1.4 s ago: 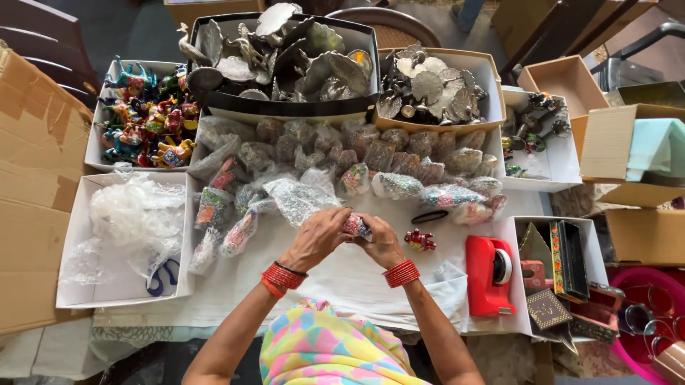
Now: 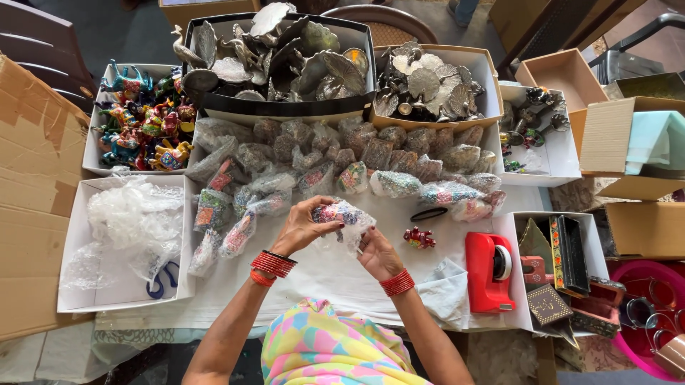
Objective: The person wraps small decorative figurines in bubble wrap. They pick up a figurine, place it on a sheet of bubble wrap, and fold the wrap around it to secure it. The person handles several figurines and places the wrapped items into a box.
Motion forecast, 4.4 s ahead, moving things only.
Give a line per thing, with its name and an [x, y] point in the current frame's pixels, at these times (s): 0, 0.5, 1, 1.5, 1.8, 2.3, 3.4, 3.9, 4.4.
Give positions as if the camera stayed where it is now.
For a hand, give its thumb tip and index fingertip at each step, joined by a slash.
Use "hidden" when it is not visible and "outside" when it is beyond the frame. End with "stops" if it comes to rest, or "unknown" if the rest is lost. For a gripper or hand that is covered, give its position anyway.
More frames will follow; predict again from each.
colorful patterned figurine: [334, 215] [339, 223] [343, 230] [344, 229] [341, 235] [343, 234] [341, 227] stops
clear bubble wrap sheet: [350, 222] [365, 227] [347, 226] [352, 234] [350, 237] [352, 236] [352, 224] stops
left hand: [342, 223]/[335, 204] [345, 236]/[341, 213] [345, 245]/[343, 220] [339, 244]/[338, 217] [337, 250]/[338, 219] [338, 237]/[334, 224] [345, 243]/[339, 209] stops
right hand: [373, 228]/[362, 222] [383, 223]/[372, 219] [371, 227]/[368, 225] [368, 230]/[364, 228] [370, 232]/[366, 232] [375, 230]/[367, 228] [389, 224]/[384, 220] [389, 229]/[387, 227] [379, 239]/[404, 224]

